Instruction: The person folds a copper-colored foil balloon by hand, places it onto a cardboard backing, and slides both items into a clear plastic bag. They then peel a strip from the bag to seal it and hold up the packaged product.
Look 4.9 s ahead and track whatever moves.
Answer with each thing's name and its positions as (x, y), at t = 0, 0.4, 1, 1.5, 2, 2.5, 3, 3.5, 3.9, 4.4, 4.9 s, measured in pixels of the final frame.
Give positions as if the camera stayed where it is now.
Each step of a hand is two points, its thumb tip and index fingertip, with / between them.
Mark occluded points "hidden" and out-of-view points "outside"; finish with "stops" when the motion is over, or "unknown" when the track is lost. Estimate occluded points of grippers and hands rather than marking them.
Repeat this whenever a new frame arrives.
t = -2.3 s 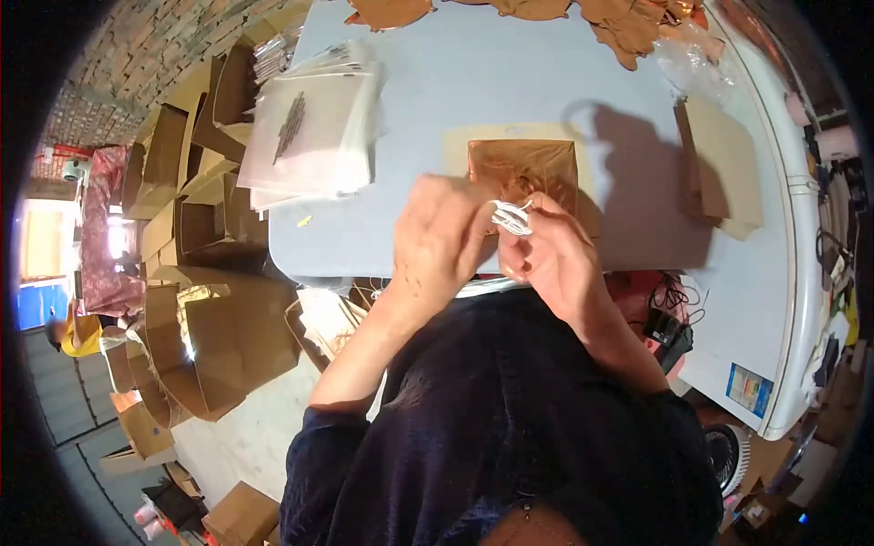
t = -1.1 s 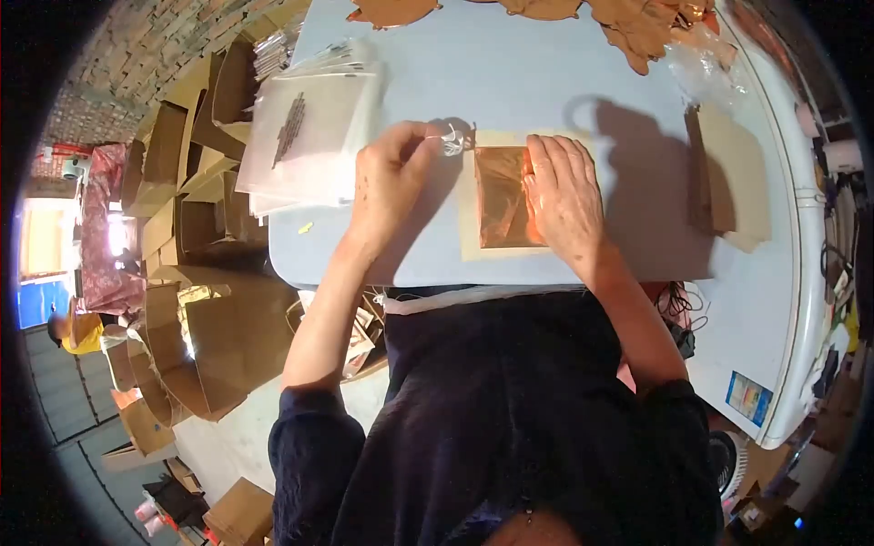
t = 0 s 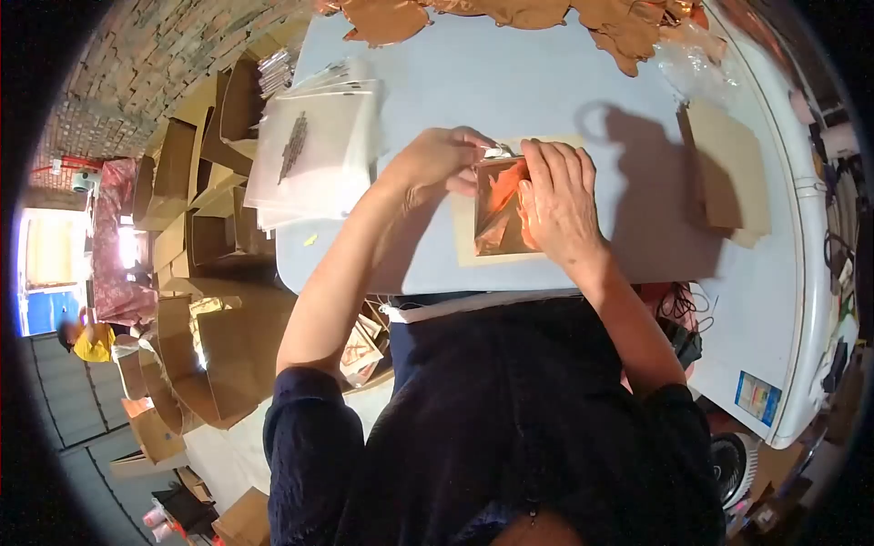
folded copper foil balloon: (516, 203) (517, 205) (515, 206) (524, 197) (540, 202) stops
left hand: (481, 152)/(492, 150) (481, 205)/(491, 205) (475, 161)/(465, 179) (542, 207)/(537, 146) (547, 226)/(539, 161) (549, 224)/(538, 160) (559, 237)/(556, 164) stops
right hand: (523, 185)/(529, 145) (524, 186)/(530, 146) (524, 188)/(523, 155) (523, 195)/(524, 160) (593, 189)/(587, 161) (569, 230)/(574, 187) (572, 222)/(577, 180) (589, 193)/(581, 165) (587, 192)/(579, 169) (578, 161)/(571, 148) (570, 154)/(572, 150)

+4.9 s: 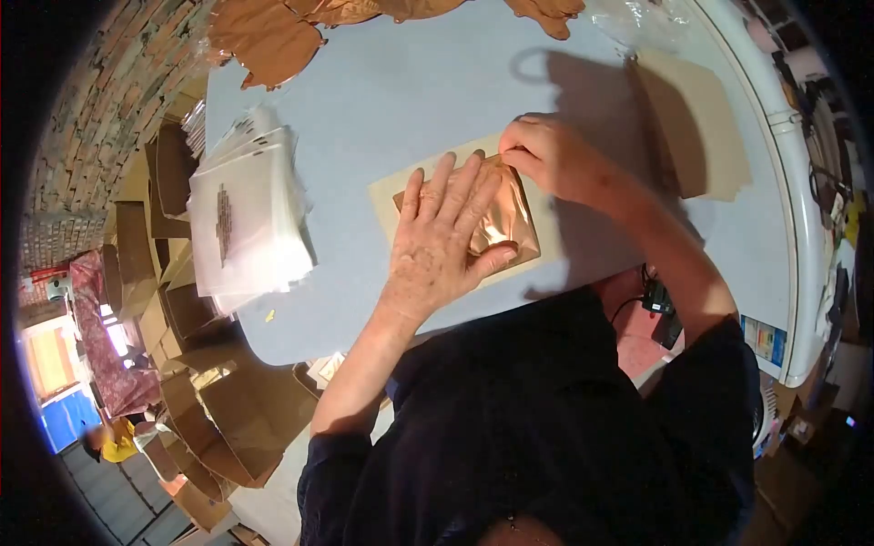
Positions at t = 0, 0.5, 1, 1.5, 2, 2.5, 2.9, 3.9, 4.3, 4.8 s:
right hand: (508, 154)/(509, 149) (500, 156)/(509, 150) (503, 154)/(513, 150) (502, 148)/(511, 140) (519, 150)/(523, 144) (577, 287)/(565, 266) (583, 281)/(570, 261) (580, 278)/(569, 266) (576, 286)/(566, 268) (556, 218)/(557, 199)

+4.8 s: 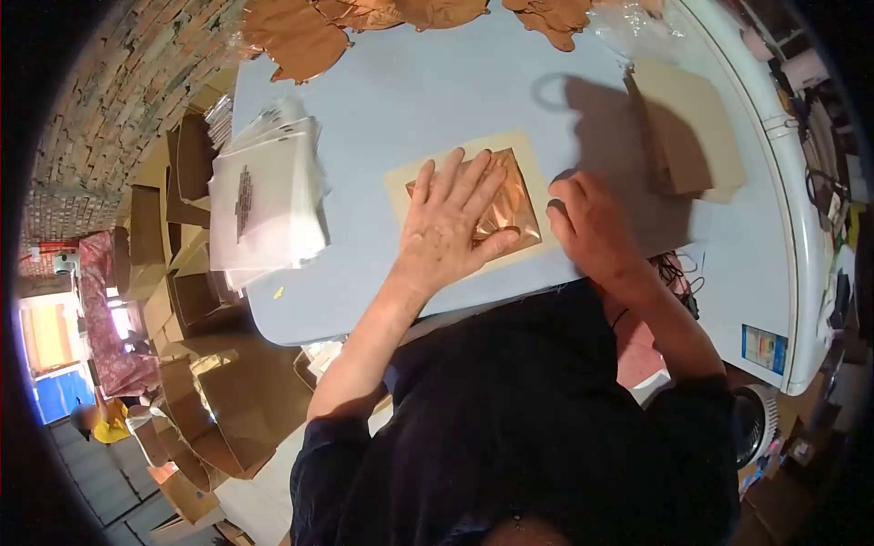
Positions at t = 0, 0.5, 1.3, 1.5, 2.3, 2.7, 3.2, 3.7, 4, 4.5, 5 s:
folded copper foil balloon: hidden hidden (484, 204) (500, 220) (512, 261) (519, 259) (517, 258) (563, 247) (628, 253) (626, 258) (574, 271)
cardboard backing card: (471, 205) (471, 205) (481, 207) (499, 222) (521, 257) (526, 253) (525, 249) (565, 240) (625, 246) (625, 251) (581, 261)
clear plastic bag: hidden hidden hidden hidden hidden (256, 203) (263, 195) (357, 110) (456, 142) (462, 189) (473, 189)
right hand: (556, 210)/(557, 193) (574, 237)/(561, 228) (495, 230)/(490, 216) (504, 284)/(507, 231) (539, 277)/(534, 255) (538, 284)/(538, 265) (539, 280)/(535, 255) (601, 265)/(580, 246) (661, 283)/(644, 258) (652, 287)/(636, 271) (597, 307)/(591, 288)

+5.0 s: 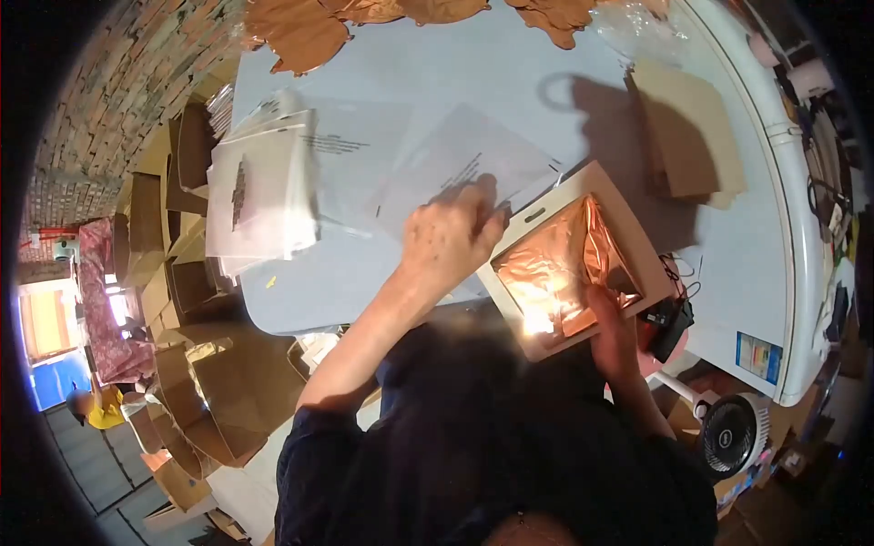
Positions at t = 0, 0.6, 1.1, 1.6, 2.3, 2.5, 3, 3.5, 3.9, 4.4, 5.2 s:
folded copper foil balloon: (565, 270) (573, 265) (583, 250) (560, 239) (487, 238) (479, 234) (486, 230) (465, 271) (489, 330) (485, 342) (478, 336)
cardboard backing card: (574, 261) (574, 259) (581, 247) (557, 235) (487, 230) (479, 227) (493, 223) (464, 267) (488, 324) (482, 333) (476, 327)
clear plastic bag: (464, 184) (470, 179) (470, 179) (461, 184) (424, 184) (419, 181) (470, 184) (451, 229) (483, 277) (477, 287) (472, 286)
left hand: (501, 213)/(484, 204) (523, 198)/(512, 186) (519, 186)/(512, 179) (499, 198)/(486, 198) (464, 193)/(449, 182) (466, 191)/(453, 180) (354, 212)/(352, 197) (403, 262)/(396, 231) (431, 316)/(428, 275) (413, 330)/(420, 300) (415, 325)/(418, 302)
right hand: (587, 307)/(582, 288) (604, 272)/(590, 268) (618, 248)/(598, 241) (589, 239)/(578, 235) (506, 249)/(498, 231) (502, 246)/(492, 226) (515, 250)/(510, 218) (490, 334)/(480, 307) (583, 291)/(563, 265) (559, 303)/(545, 295) (549, 306)/(533, 300)

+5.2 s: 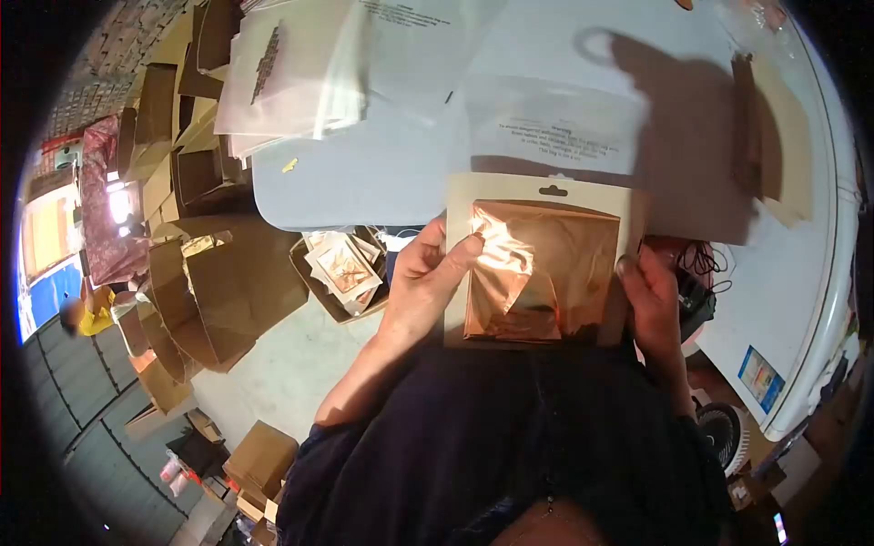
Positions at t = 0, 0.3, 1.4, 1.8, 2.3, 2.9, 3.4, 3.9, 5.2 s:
folded copper foil balloon: (542, 273) (540, 271) (558, 263) (582, 272) (566, 249) (580, 229) (595, 234) (597, 219) (599, 183)
cardboard backing card: (542, 262) (543, 260) (558, 250) (584, 260) (566, 238) (580, 215) (592, 218) (591, 200) (595, 164)
clear plastic bag: (548, 212) (550, 212) (564, 194) (593, 201) (569, 190) (585, 163) (596, 163) (596, 159) (600, 128)
clear plastic bag: (418, 48) (418, 48) (418, 48) (418, 48) (418, 48) (418, 48) (418, 48) (418, 48) (206, 13)
left hand: (473, 243)/(479, 216) (458, 246)/(472, 222) (478, 253)/(491, 235) (506, 253)/(523, 240) (488, 246)/(487, 230) (504, 207)/(509, 186) (517, 225)/(532, 211) (523, 198)/(522, 199) (171, 33)/(168, 18)
right hand: (624, 260)/(605, 247) (622, 257)/(606, 248) (639, 255)/(628, 255) (655, 277)/(644, 272) (643, 261)/(625, 244) (654, 233)/(639, 212) (663, 238)/(650, 214) (667, 231)/(655, 211) (661, 223)/(666, 184)

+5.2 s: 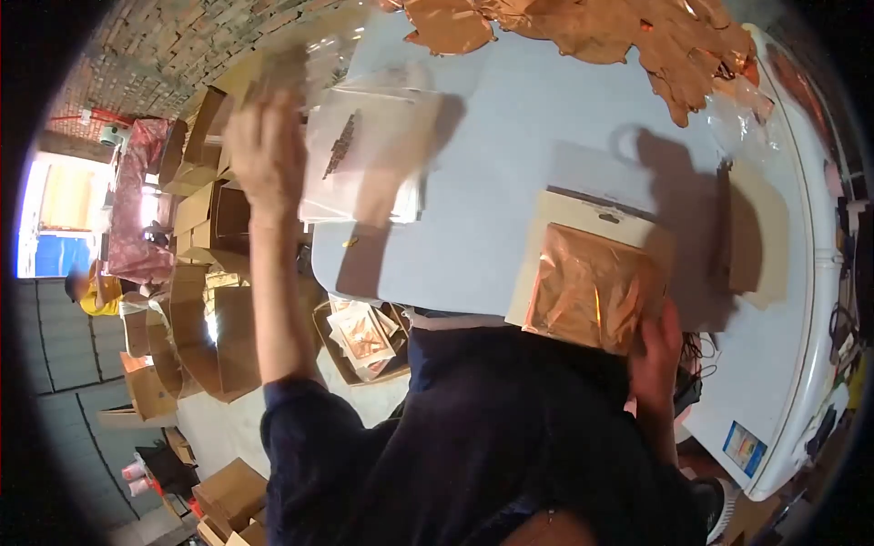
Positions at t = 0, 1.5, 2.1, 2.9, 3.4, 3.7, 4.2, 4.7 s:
folded copper foil balloon: (591, 289) (559, 266) (544, 243) (554, 245) (554, 261) (548, 305) (545, 346) (547, 330)
cardboard backing card: (590, 274) (561, 262) (548, 237) (554, 240) (555, 255) (551, 303) (544, 339) (547, 324)
clear plastic bag: (597, 246) (562, 241) (550, 218) (554, 219) (554, 236) (553, 283) (546, 319) (550, 310)
clear plastic bag: (307, 89) (367, 149) stops
left hand: (286, 103)/(287, 89) (494, 275)/(502, 259) (476, 244)/(488, 246) (487, 256)/(499, 253) (491, 277)/(500, 262) (481, 313)/(493, 292) (474, 360)/(484, 354) (476, 364)/(486, 354)
right hand: (637, 319)/(645, 288) (619, 273)/(611, 289) (746, 123)/(741, 113) (641, 282)/(651, 278) (627, 262)/(641, 259) (631, 324)/(612, 309) (606, 365)/(594, 371) (606, 363)/(593, 355)

